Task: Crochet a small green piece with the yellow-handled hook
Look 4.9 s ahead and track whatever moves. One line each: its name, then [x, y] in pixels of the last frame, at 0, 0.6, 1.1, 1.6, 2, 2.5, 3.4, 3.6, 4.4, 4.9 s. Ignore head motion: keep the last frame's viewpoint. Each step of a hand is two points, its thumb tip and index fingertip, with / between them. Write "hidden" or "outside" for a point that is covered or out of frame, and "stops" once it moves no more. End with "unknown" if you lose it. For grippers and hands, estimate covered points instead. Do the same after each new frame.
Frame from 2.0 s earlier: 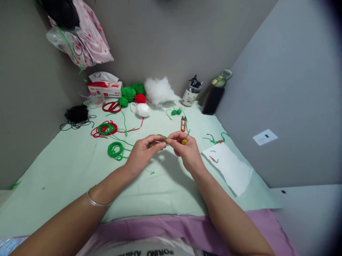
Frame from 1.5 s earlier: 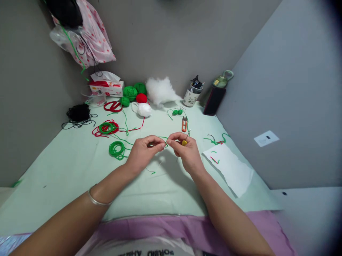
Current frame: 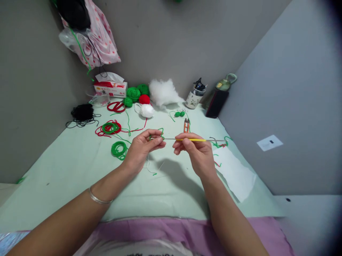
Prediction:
yellow-handled crochet hook: [191, 140] [181, 155] [173, 166] [191, 146] [193, 136] [193, 142] [223, 159] [224, 161] [228, 178] [231, 189]
small green crochet piece: [162, 139] [162, 139] [163, 142] [166, 143] [168, 145] [170, 144] [208, 168] [201, 167] [190, 170] [188, 174]
left hand: [166, 137]/[161, 134] [165, 138]/[162, 133] [165, 140]/[168, 133] [169, 142]/[170, 135] [171, 145]/[174, 138] [173, 147]/[177, 136] [152, 98]/[149, 87] [174, 138]/[190, 124] [174, 167]/[177, 146] [172, 145]/[184, 180]
right hand: [182, 137]/[176, 140] [171, 148]/[164, 145] [169, 151]/[158, 144] [176, 143]/[169, 143] [184, 132]/[178, 140] [175, 143]/[171, 142] [216, 158]/[212, 161] [212, 158]/[206, 160] [204, 166]/[200, 166] [201, 176]/[198, 177]

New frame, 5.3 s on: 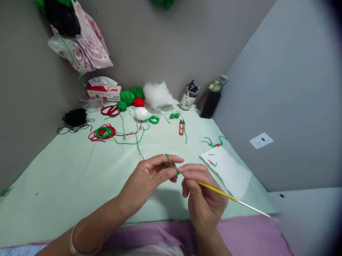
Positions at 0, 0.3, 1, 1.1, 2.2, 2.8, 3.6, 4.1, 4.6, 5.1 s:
yellow-handled crochet hook: [215, 190] [208, 185] [188, 199] [200, 186] [204, 170] [200, 196] [203, 180] [190, 204] [203, 174] [182, 206]
small green crochet piece: [177, 172] [173, 171] [170, 169] [173, 170] [171, 171] [172, 172] [171, 171] [170, 168] stops
left hand: [180, 169]/[184, 162] [177, 173]/[178, 157] [176, 172]/[174, 153] [176, 172]/[177, 157] [175, 173]/[177, 158] [174, 169]/[176, 158] [174, 172]/[176, 162] [174, 168]/[175, 158] [173, 169]/[174, 157] [173, 168]/[172, 154]
right hand: [187, 176]/[182, 176] [183, 174]/[178, 173] [176, 172]/[170, 168] [178, 171]/[173, 167] [185, 167]/[180, 168] [181, 178]/[173, 173] [181, 171]/[175, 170] [175, 177]/[169, 171] [182, 168]/[176, 167] [174, 179]/[164, 173]

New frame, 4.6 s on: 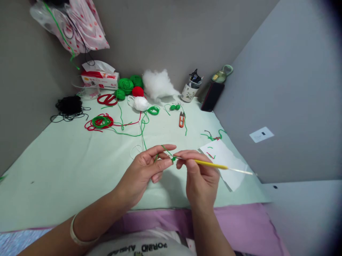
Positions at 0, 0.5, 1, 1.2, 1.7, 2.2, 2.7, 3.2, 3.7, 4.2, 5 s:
yellow-handled crochet hook: [209, 164] [185, 196] [214, 165] [190, 206] [207, 170] [214, 161] [211, 176] [204, 170] [205, 165] [183, 200] [209, 162]
left hand: [177, 159]/[177, 147] [176, 158]/[174, 144] [174, 158]/[175, 149] [174, 158]/[172, 145] [178, 162]/[178, 151] [175, 159]/[177, 151] [174, 159]/[174, 148] [177, 160]/[176, 147] [175, 161]/[177, 150] [175, 159]/[175, 146] [171, 161]/[176, 155]
right hand: [186, 158]/[180, 157] [177, 169]/[166, 163] [191, 162]/[183, 162] [176, 172]/[166, 167] [185, 162]/[178, 161] [194, 158]/[186, 159] [184, 166]/[176, 163] [182, 162]/[174, 160] [188, 158]/[180, 159] [174, 171]/[166, 166] [194, 159]/[186, 160]

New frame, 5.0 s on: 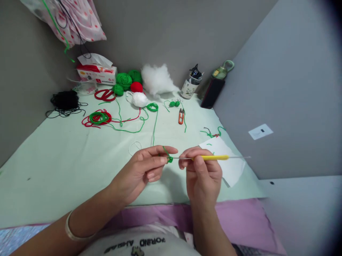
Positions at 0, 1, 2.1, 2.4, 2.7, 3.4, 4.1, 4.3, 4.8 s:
yellow-handled crochet hook: [211, 158] [206, 153] [182, 198] [214, 169] [204, 169] [208, 160] [212, 163] [214, 166] [211, 166]
small green crochet piece: [170, 159] [168, 161] [167, 157] [167, 157] [170, 159] [167, 156] stops
left hand: [171, 157]/[176, 151] [172, 159]/[176, 150] [171, 154]/[170, 142] [171, 155]/[172, 147] [174, 156]/[174, 146] [171, 153]/[172, 145] stops
right hand: [195, 156]/[186, 157] [193, 151]/[185, 154] [170, 167]/[160, 160] [186, 161]/[177, 159] [178, 160]/[172, 156] [187, 155]/[181, 154] [191, 156]/[185, 155] [191, 159]/[185, 158] [189, 159]/[182, 159]

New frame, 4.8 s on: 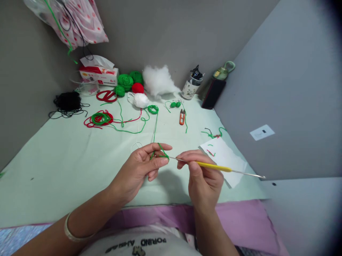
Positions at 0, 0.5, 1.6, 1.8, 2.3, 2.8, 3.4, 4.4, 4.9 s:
yellow-handled crochet hook: [212, 166] [211, 168] [205, 164] [206, 170] [204, 170] [203, 162] [208, 168] [205, 165] [201, 190]
left hand: [173, 157]/[172, 148] [173, 159]/[172, 150] [174, 164]/[172, 151] [173, 162]/[170, 146] [175, 165]/[172, 143] [176, 158]/[172, 143] [174, 158]/[170, 145] [174, 159]/[170, 138] [169, 155]/[165, 138]
right hand: [190, 160]/[183, 160] [188, 161]/[181, 162] [186, 161]/[178, 163] [186, 163]/[178, 162] [182, 160]/[178, 160] [184, 158]/[178, 157] [187, 159]/[182, 158] [186, 159]/[180, 159] [177, 173]/[168, 168]

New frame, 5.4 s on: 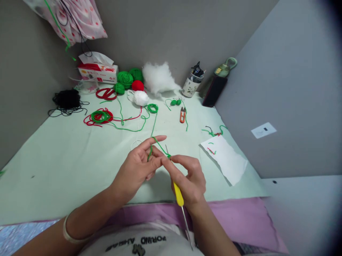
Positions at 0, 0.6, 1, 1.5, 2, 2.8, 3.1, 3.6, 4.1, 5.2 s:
yellow-handled crochet hook: [178, 193] [200, 170] [206, 161] [212, 161] [210, 161] [211, 165] [208, 179] [207, 179] [210, 178] [211, 178]
left hand: [171, 156]/[167, 138] [175, 157]/[172, 143] [171, 153]/[172, 144] [168, 151]/[170, 148] [170, 151]/[168, 154] [170, 151]/[168, 154] [173, 155]/[167, 154] [175, 156]/[169, 150] [170, 154]/[166, 153] [174, 159]/[169, 155]
right hand: [169, 167]/[160, 160] [175, 163]/[169, 157] [188, 156]/[182, 156] [194, 156]/[187, 157] [191, 155]/[184, 155] [189, 156]/[182, 157] [183, 165]/[176, 161] [182, 165]/[176, 160] [186, 165]/[178, 162] [186, 164]/[178, 162]

